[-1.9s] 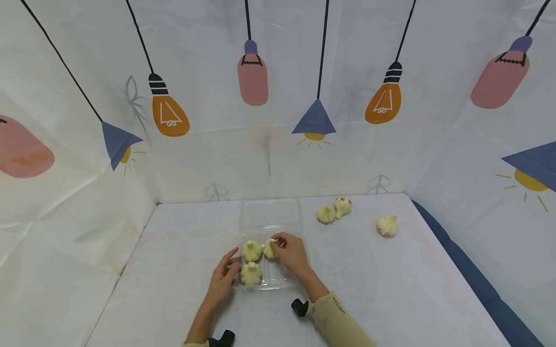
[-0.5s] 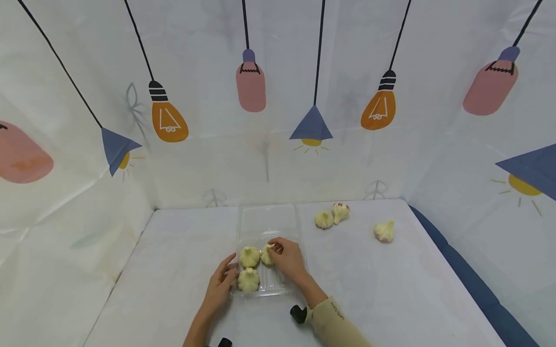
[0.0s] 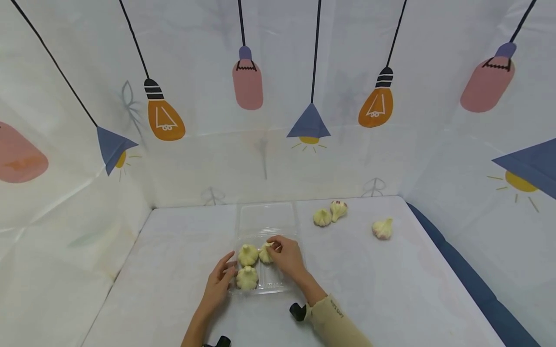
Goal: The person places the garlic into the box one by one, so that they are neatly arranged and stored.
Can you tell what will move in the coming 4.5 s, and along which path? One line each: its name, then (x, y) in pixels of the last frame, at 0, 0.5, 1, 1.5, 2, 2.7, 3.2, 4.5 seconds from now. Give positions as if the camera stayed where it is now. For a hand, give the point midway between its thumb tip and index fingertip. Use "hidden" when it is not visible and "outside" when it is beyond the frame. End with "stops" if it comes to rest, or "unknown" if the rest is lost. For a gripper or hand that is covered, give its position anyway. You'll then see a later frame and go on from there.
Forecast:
right hand: (267, 248) (267, 250) (265, 248) (264, 250) (266, 250) (276, 239) (300, 216) (330, 213)

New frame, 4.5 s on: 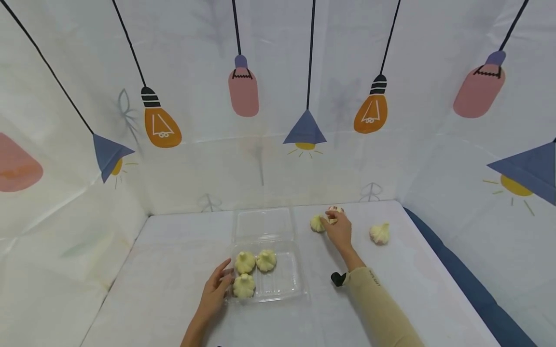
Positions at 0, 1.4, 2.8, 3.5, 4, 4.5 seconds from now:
pale garlic bulb: (318, 224) (308, 224) (281, 250) (272, 265) (270, 271) (268, 274)
right hand: (326, 218) (313, 218) (284, 247) (274, 263) (271, 269) (271, 272)

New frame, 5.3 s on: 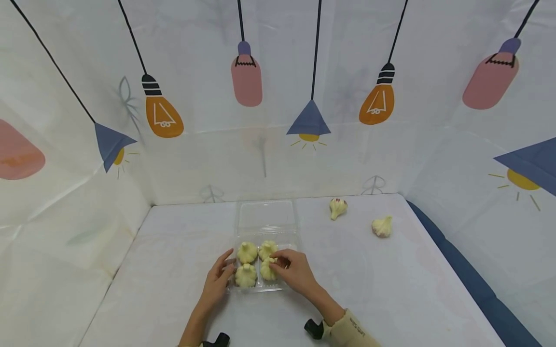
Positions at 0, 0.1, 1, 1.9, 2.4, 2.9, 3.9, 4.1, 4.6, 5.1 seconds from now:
right hand: (269, 266) (269, 266) (267, 271) (266, 272) (267, 273) (269, 273) (315, 244) (326, 236) (350, 223) (378, 215)

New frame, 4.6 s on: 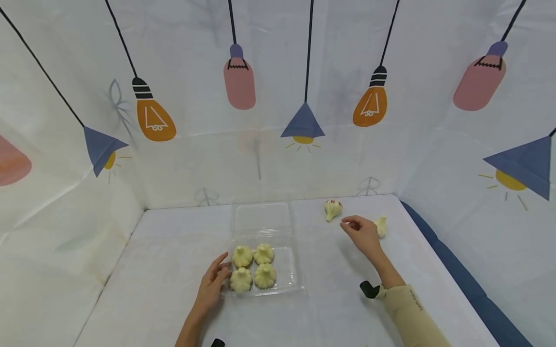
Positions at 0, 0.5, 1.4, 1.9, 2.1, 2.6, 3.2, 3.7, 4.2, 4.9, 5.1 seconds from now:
garlic bulb with pinkish base: (380, 227) (380, 227) (380, 227) (376, 228) (376, 228) (374, 228) (365, 226) (352, 230) (337, 232) (315, 232) (309, 233)
right hand: (344, 225) (373, 216) (391, 218) (388, 219) (388, 220) (385, 219) (376, 219) (361, 222) (346, 225) (323, 226) (316, 227)

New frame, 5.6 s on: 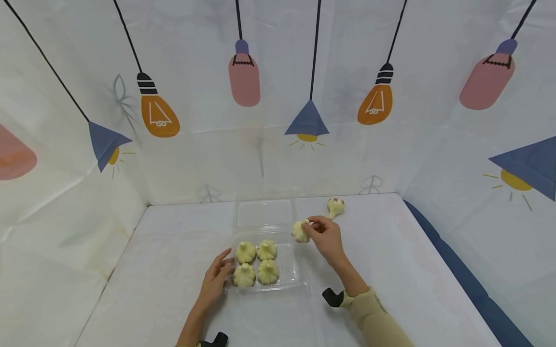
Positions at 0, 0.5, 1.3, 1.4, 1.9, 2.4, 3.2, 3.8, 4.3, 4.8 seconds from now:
garlic bulb with pinkish base: (301, 231) (294, 232) (288, 239) (288, 240) (287, 243) (286, 246) stops
right hand: (305, 226) (296, 227) (290, 235) (291, 236) (290, 240) (290, 242) (288, 243) (287, 244) (288, 242) (290, 238)

